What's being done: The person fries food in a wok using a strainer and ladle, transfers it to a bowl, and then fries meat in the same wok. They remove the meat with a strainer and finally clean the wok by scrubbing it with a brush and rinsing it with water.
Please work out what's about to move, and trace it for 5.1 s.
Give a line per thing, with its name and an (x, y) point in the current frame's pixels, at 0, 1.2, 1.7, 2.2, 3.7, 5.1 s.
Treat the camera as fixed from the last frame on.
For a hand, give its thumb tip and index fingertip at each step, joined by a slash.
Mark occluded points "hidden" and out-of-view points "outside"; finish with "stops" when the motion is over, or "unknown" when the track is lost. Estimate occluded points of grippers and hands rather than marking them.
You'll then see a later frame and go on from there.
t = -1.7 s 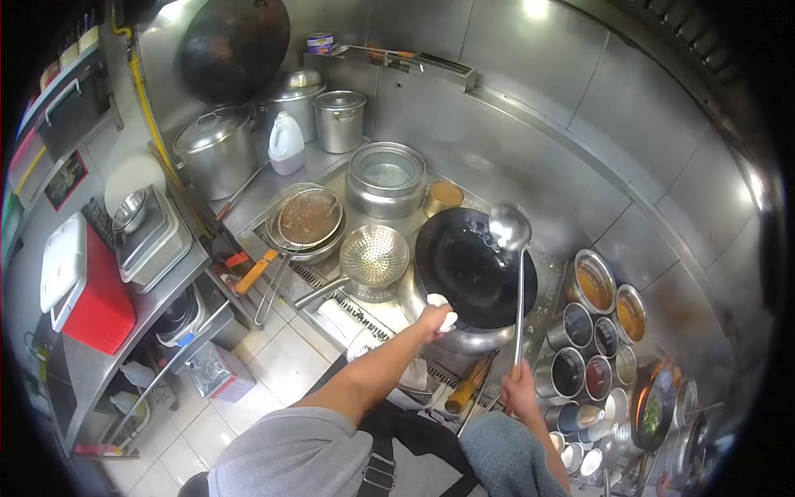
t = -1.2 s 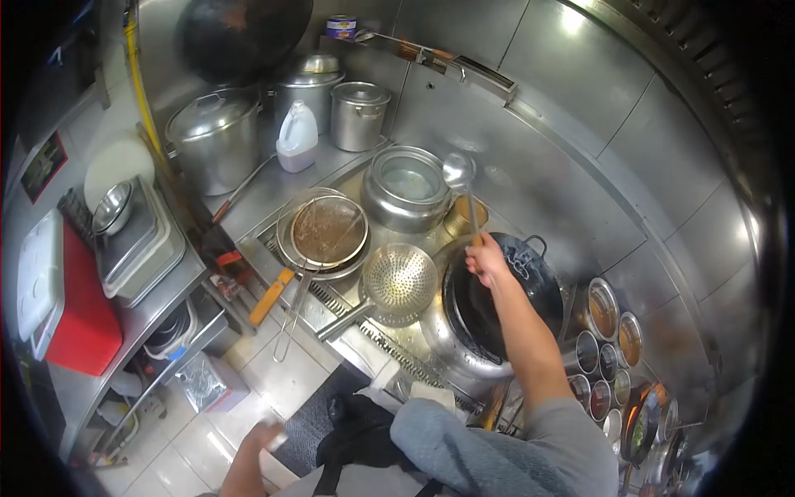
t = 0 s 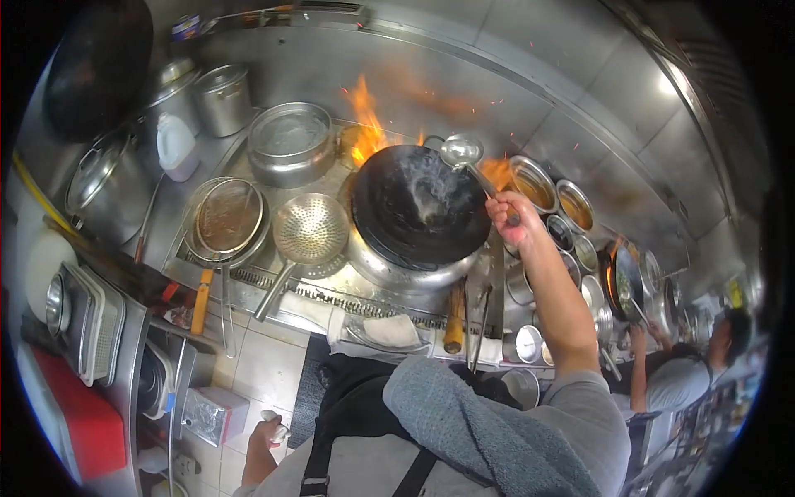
long steel ladle: (479, 175) (319, 124) (272, 131) (395, 150) (504, 313) (499, 306)
folded white cloth: (275, 427) (228, 416) (226, 443) (228, 408) (411, 268) (366, 233)
left hand: (280, 415)/(279, 421) (225, 405)/(233, 413) (220, 432)/(227, 440) (229, 393)/(233, 400) (418, 250)/(423, 263) (379, 229)/(375, 227)
right hand: (499, 192)/(497, 196) (319, 169)/(320, 146) (281, 111)/(282, 113) (411, 149)/(407, 150) (485, 373)/(503, 351) (445, 335)/(458, 317)

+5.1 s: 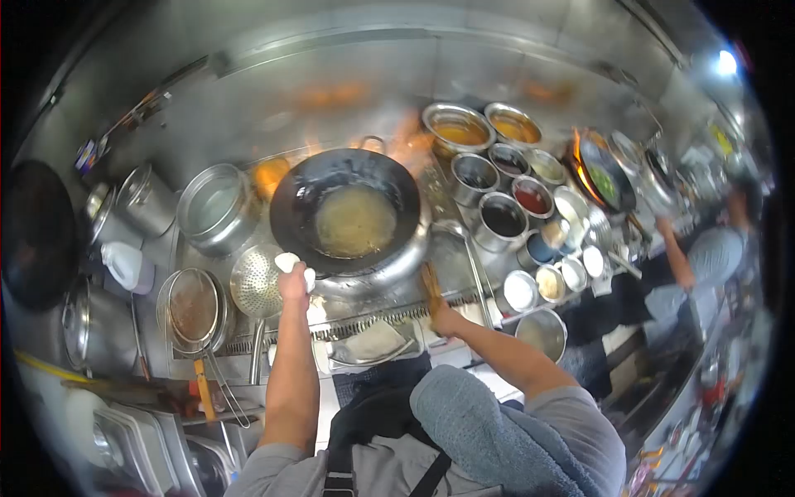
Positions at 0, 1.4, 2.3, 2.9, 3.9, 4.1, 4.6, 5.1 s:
black wok with loop handles: (345, 211) (268, 210) (265, 207) (279, 186) (288, 187) (287, 194) (260, 205) (266, 203)
bamboo wok brush: (432, 292) (375, 238) (347, 228) (348, 217) (323, 203) (313, 188) (314, 221) (356, 190)
left hand: (305, 258)/(302, 258) (306, 265)/(288, 272) (308, 266)/(289, 267) (309, 261)/(292, 266) (291, 258)/(292, 267) (295, 257)/(274, 260) (302, 264)/(282, 269) (305, 263)/(286, 267)
right hand: (430, 320)/(437, 296) (385, 230)/(385, 225) (363, 227)/(365, 215) (366, 220)/(366, 211) (346, 208)/(342, 193) (327, 202)/(333, 194) (326, 212)/(327, 209) (357, 188)/(367, 183)

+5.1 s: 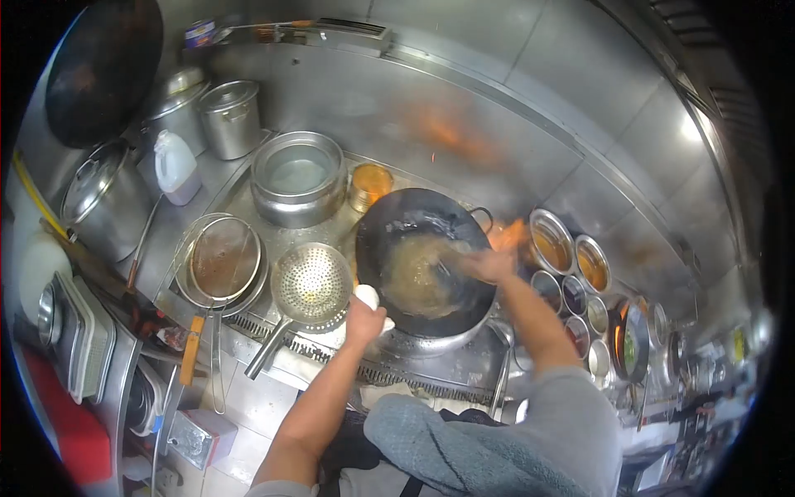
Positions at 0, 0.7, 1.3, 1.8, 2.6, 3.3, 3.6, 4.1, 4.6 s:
black wok with loop handles: (425, 262) (424, 262) (426, 264) (432, 265) (426, 274) (456, 284) (469, 301) (430, 290) (434, 275)
bamboo wok brush: (457, 261) (433, 245) (437, 265) (426, 252) (519, 338) (522, 339) (505, 342) (520, 339) (574, 263)
folded white cloth: (369, 301) (362, 293) (361, 289) (364, 290) (356, 292) (415, 339) (423, 392) (359, 366) (410, 335)
left hand: (379, 304)/(355, 294) (374, 300)/(356, 292) (372, 297)/(363, 287) (378, 298)/(369, 294) (370, 306)/(367, 287) (425, 348)/(409, 333) (435, 396)/(419, 373) (372, 372)/(358, 350) (425, 331)/(420, 335)
right hand: (462, 262)/(468, 259) (444, 266)/(447, 256) (456, 280)/(458, 266) (436, 274)/(440, 257) (526, 357)/(530, 344) (531, 349)/(529, 341) (511, 346)/(510, 336) (525, 353)/(524, 343) (575, 273)/(569, 267)

